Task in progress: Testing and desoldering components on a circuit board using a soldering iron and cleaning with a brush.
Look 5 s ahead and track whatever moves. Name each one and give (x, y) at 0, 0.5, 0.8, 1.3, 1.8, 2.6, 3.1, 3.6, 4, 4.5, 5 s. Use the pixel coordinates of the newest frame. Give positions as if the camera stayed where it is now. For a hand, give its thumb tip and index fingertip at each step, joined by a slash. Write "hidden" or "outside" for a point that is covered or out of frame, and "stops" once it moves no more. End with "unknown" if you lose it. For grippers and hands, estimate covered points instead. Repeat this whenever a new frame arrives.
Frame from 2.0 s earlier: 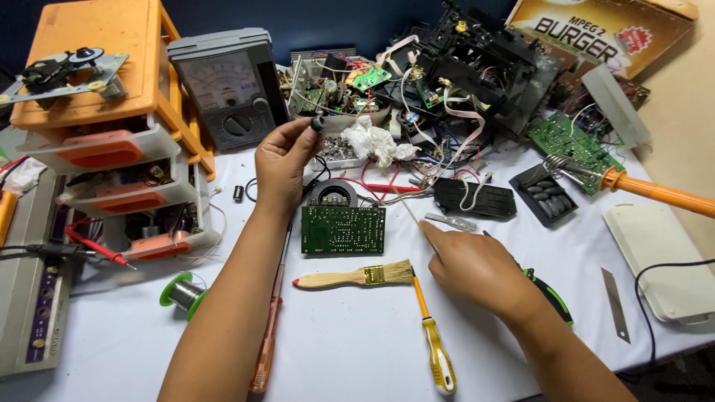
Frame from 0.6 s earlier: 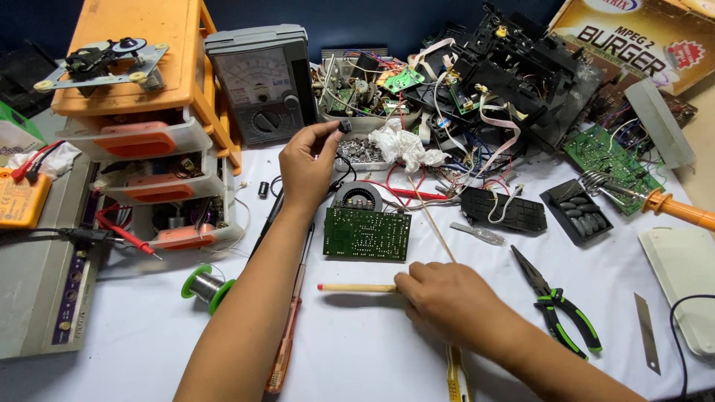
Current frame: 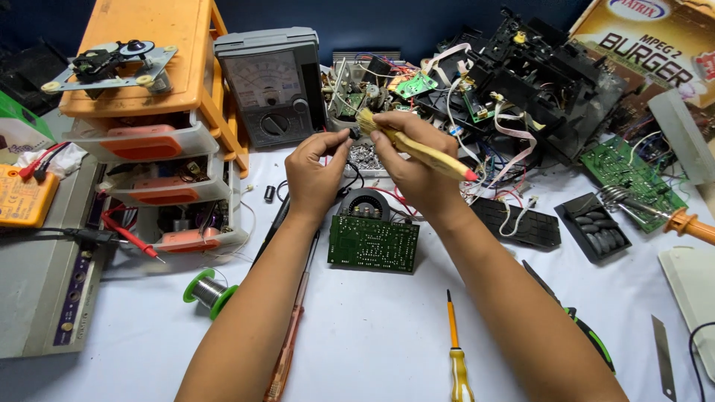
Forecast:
wooden brush with red tip: (413, 146) (395, 155) (397, 153) (389, 153) (398, 154) (395, 148) (397, 155) (393, 161) (402, 160) (411, 160) (393, 162)
right hand: (374, 128)/(372, 115) (364, 139)/(359, 129) (368, 134)/(365, 124) (370, 147)/(365, 142) (370, 134)/(367, 125) (365, 139)/(360, 130) (366, 138)/(363, 130) (375, 151)/(372, 148) (375, 150)/(376, 144) (378, 138)/(378, 126) (372, 150)/(371, 144)

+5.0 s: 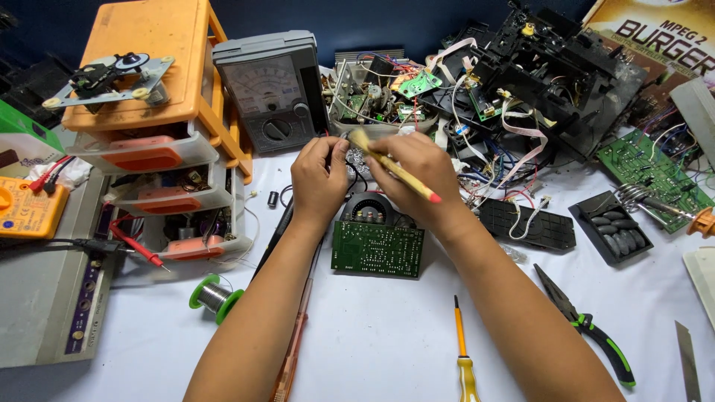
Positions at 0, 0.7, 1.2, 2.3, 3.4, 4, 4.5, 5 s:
wooden brush with red tip: (393, 166) (393, 167) (404, 172) (396, 171) (392, 167) (396, 165) (413, 160) (405, 160)
small black electronic component: (350, 138) (350, 136) (350, 136) (361, 142) (348, 138) (348, 136) (364, 142) (366, 141)
left hand: (342, 140)/(346, 147) (340, 140)/(346, 150) (337, 138)/(345, 157) (349, 144)/(355, 165) (340, 139)/(346, 152) (340, 138)/(347, 145) (357, 146)/(361, 137) (367, 149)/(366, 129)
right hand: (371, 155)/(369, 149) (370, 155)/(367, 147) (374, 148)/(375, 142) (366, 152)/(369, 143) (364, 156)/(363, 145) (367, 157)/(364, 150) (374, 152)/(370, 121) (376, 149)/(371, 133)

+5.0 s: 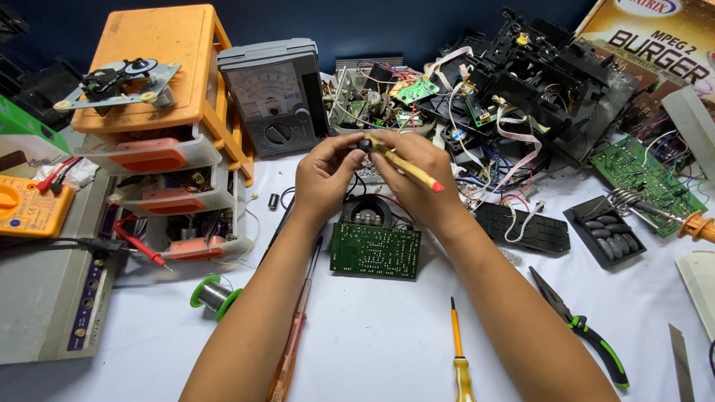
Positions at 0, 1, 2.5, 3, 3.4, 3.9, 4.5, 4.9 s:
wooden brush with red tip: (402, 163) (404, 178) (416, 177) (420, 175) (418, 177) (424, 173) stops
left hand: (365, 152)/(364, 133) (348, 145)/(356, 141) (363, 148)/(363, 132) (358, 145)/(364, 132) (355, 145)/(360, 142) (353, 145)/(359, 142) stops
right hand: (374, 152)/(369, 137) (375, 161)/(368, 155) (380, 163)/(381, 149) (384, 162)/(385, 148) (380, 162)/(381, 151) (388, 157)/(388, 146) stops

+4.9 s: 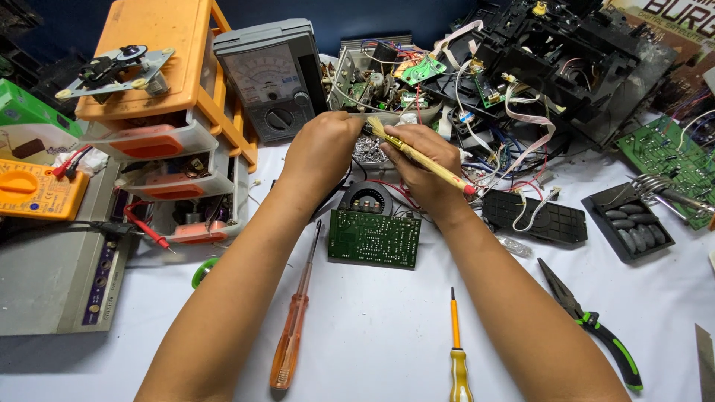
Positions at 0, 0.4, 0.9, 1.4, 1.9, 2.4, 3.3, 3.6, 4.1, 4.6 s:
wooden brush with red tip: (419, 156) (419, 156) (417, 158) (416, 158) (420, 152) (404, 137) (405, 127) (403, 145) (417, 152) (408, 161)
small black electronic component: (366, 126) (368, 124) (366, 125) (363, 126) (352, 127) (354, 124) (358, 119) (335, 123) (346, 120) (357, 123)
left hand: (347, 127)/(356, 130) (351, 126)/(359, 128) (352, 126)/(353, 128) (352, 126)/(352, 129) (331, 124)/(335, 131) (344, 114)/(345, 131) (348, 120)/(346, 95) (326, 120)/(333, 110) (335, 119)/(345, 109) (351, 123)/(359, 112)
right hand: (382, 143)/(383, 128) (383, 143)/(383, 128) (380, 144)/(380, 128) (378, 145)/(380, 129) (384, 139)/(384, 127) (381, 135)/(376, 117) (381, 127)/(371, 108) (376, 137)/(365, 122) (381, 140)/(372, 125) (382, 149)/(370, 138)

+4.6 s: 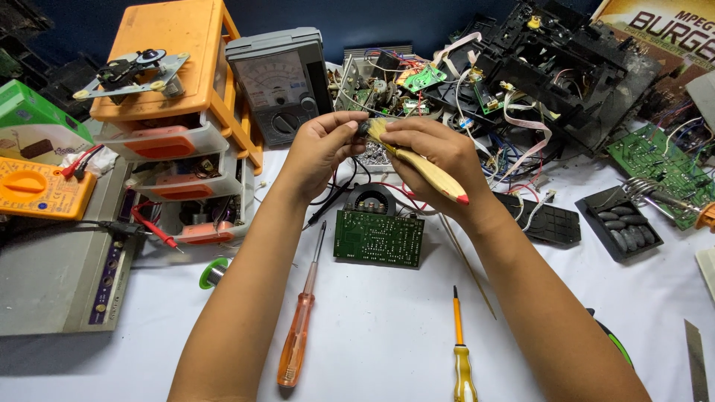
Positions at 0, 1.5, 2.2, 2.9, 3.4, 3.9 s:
wooden brush with red tip: (417, 161) (435, 129) (435, 124) (430, 116) (444, 104) (410, 126)
left hand: (358, 126)/(366, 116) (358, 125)/(368, 118) (360, 132)/(362, 130) (358, 125)/(364, 123) (350, 132)/(348, 125) (360, 130)/(363, 125)
right hand: (391, 149)/(381, 139) (398, 135)/(392, 119) (398, 131)/(391, 116) (394, 125)/(386, 112) (414, 105)/(412, 89) (388, 124)/(378, 111)

